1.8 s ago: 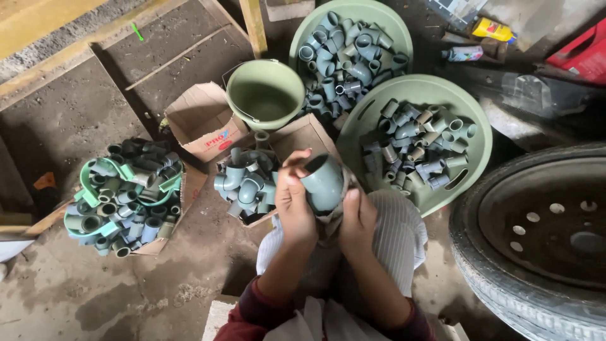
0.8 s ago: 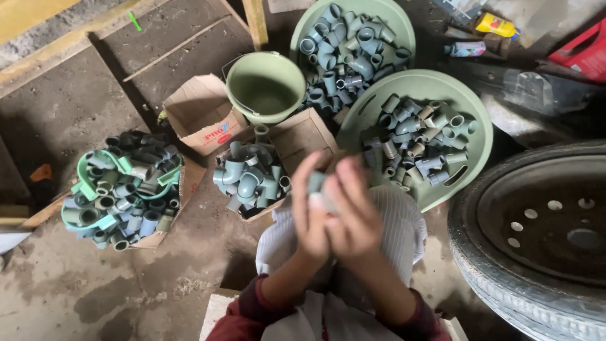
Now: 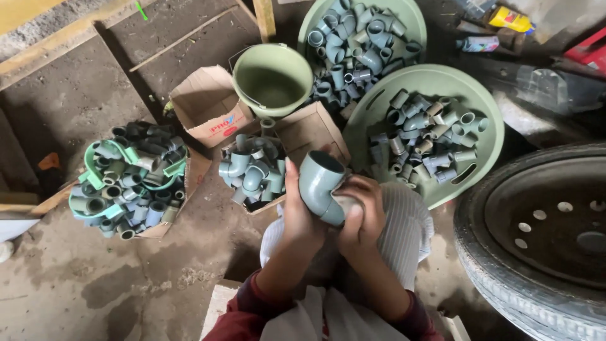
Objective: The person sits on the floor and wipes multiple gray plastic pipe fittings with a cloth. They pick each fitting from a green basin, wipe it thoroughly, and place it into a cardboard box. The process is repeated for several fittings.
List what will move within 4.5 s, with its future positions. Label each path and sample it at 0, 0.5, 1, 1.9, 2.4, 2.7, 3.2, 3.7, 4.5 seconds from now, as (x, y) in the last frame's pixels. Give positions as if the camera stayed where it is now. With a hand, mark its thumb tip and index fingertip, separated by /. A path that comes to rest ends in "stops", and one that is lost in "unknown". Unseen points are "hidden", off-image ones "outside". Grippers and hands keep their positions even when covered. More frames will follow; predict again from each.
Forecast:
blue-gray plastic elbow fitting: (320, 189) (326, 184) (327, 206) (344, 222) (334, 211) (336, 185) (335, 194) (313, 171) (271, 109)
gray-brown wiping cloth: (347, 205) (338, 225) (357, 220) (373, 209) (368, 226) (402, 206) (363, 188) (348, 191) (301, 99)
left hand: (288, 152)/(329, 152) (286, 158)/(329, 150) (307, 218)/(317, 181) (333, 222)/(349, 190) (364, 218)/(328, 179) (310, 182)/(324, 151) (321, 208)/(327, 162) (304, 186)/(275, 149) (268, 122)/(256, 96)
right hand: (360, 212)/(336, 194) (343, 241)/(326, 244) (354, 226)/(350, 202) (382, 218)/(358, 197) (372, 253)/(367, 235) (453, 178)/(425, 169) (372, 188)/(350, 182) (333, 202)/(334, 204) (301, 107)/(292, 87)

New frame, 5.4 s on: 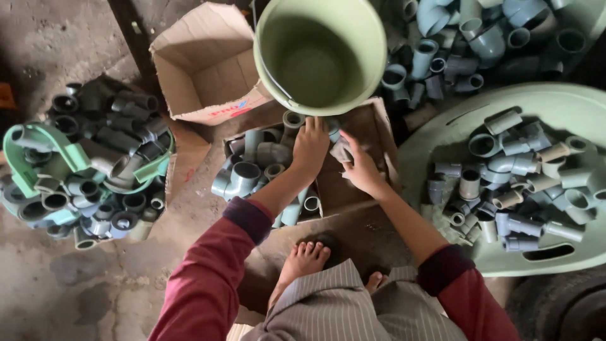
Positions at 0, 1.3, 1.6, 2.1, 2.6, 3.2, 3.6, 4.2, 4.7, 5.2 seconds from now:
gray straight pipe coupling: hidden (505, 198) outside outside outside outside outside outside outside outside
gray-brown wiping cloth: (342, 152) (498, 249) outside outside outside outside outside outside outside outside
left hand: (321, 130)/(319, 127) (487, 198)/(509, 182) outside unknown
right hand: (343, 160)/(340, 127) (542, 232)/(531, 232) outside outside outside outside outside outside outside outside

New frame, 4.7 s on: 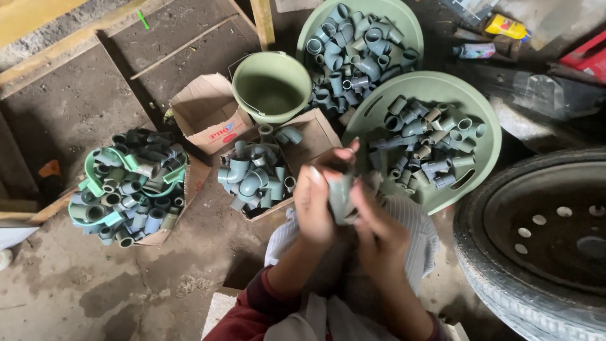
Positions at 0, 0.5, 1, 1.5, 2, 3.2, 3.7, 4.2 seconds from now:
gray straight pipe coupling: (341, 196) (343, 192) (340, 198) (338, 194) (344, 185) (328, 198) (339, 205) (326, 198)
gray-brown wiping cloth: (365, 191) (369, 192) (353, 198) (354, 199) (354, 200) (363, 203) (349, 192) (351, 197)
left hand: (315, 172)/(337, 180) (317, 169)/(338, 172) (330, 192)/(326, 185) (322, 186)/(339, 180) (318, 167)/(349, 164) (303, 174)/(318, 169) (316, 183)/(334, 164) (287, 171)/(318, 140)
right hand: (355, 214)/(352, 190) (360, 206)/(356, 188) (356, 214)/(356, 188) (350, 207)/(353, 183) (332, 220)/(324, 204) (370, 209)/(367, 214) (343, 194)/(342, 200) (349, 218)/(347, 196)

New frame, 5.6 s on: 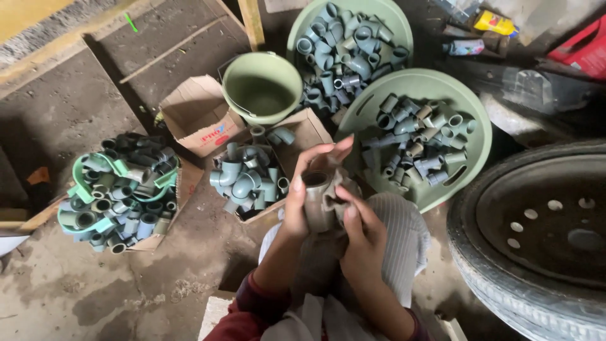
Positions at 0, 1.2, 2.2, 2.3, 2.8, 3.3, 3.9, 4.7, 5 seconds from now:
gray straight pipe coupling: (319, 201) (315, 196) (331, 217) (329, 209) (355, 184) (352, 188) (353, 184) (365, 188) (365, 182)
gray-brown wiping cloth: (336, 199) (332, 181) (328, 200) (331, 192) (371, 202) (364, 216) (376, 201) (383, 209) (385, 198)
left hand: (299, 181)/(331, 152) (286, 182)/(319, 163) (315, 236)/(329, 148) (314, 213)/(325, 144) (328, 169)/(331, 171) (352, 210)/(339, 181) (347, 178)/(348, 170) (342, 188)/(347, 158) (367, 202)/(359, 166)
right hand: (350, 206)/(339, 190) (339, 196)/(337, 178) (346, 220)/(338, 202) (339, 220)/(339, 198) (352, 199)/(378, 191) (376, 191)/(415, 154) (356, 204)/(401, 181) (364, 203)/(423, 197) (399, 196)/(417, 158)

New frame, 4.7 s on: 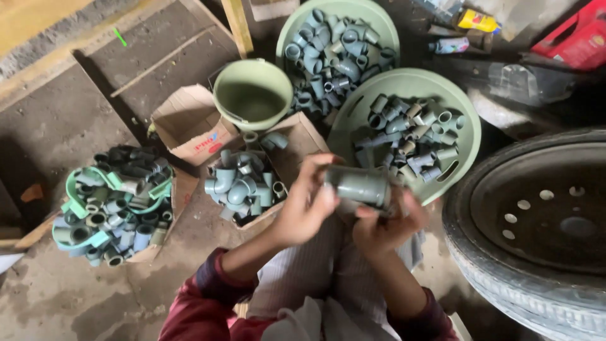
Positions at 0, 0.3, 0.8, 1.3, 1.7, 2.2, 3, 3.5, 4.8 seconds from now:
gray straight pipe coupling: (355, 186) (354, 180) (341, 184) (339, 195) (343, 176) (311, 178) (328, 172) (334, 183) (328, 188)
gray-brown wiping cloth: (374, 206) (375, 194) (370, 195) (356, 193) (354, 204) (399, 218) (336, 202) (349, 213) (332, 219)
left hand: (332, 186)/(336, 157) (358, 199)/(347, 164) (345, 190)/(339, 166) (351, 218)/(345, 201) (333, 186)/(340, 155) (287, 184)/(312, 160) (315, 176)/(333, 167) (314, 174)/(344, 145) (315, 182)/(331, 152)
right hand: (355, 200)/(413, 192) (387, 191)/(403, 154) (341, 205)/(401, 177) (373, 195)/(379, 155) (349, 204)/(380, 176) (365, 209)/(358, 199) (330, 219)/(324, 212) (360, 188)/(362, 158) (336, 199)/(358, 165)

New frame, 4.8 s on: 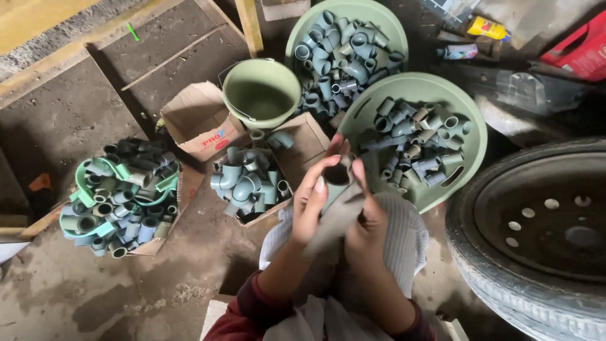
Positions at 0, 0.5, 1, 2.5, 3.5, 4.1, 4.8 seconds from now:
gray straight pipe coupling: (336, 187) (325, 179) (326, 191) (318, 196) (293, 123) (289, 133) (285, 142)
gray-brown wiping cloth: (339, 218) (325, 215) (347, 211) (342, 223) (329, 146) (304, 156) (407, 154)
left hand: (324, 180)/(341, 152) (300, 161)/(319, 160) (310, 182)/(325, 167) (311, 205)/(329, 159) (286, 128)/(279, 113) (279, 154)/(279, 155) (361, 164)/(356, 161)
right hand: (343, 199)/(367, 166) (334, 227)/(315, 227) (353, 196)/(347, 207) (331, 223)/(342, 207) (322, 127)/(309, 124) (291, 142)/(292, 146) (374, 140)/(372, 145)

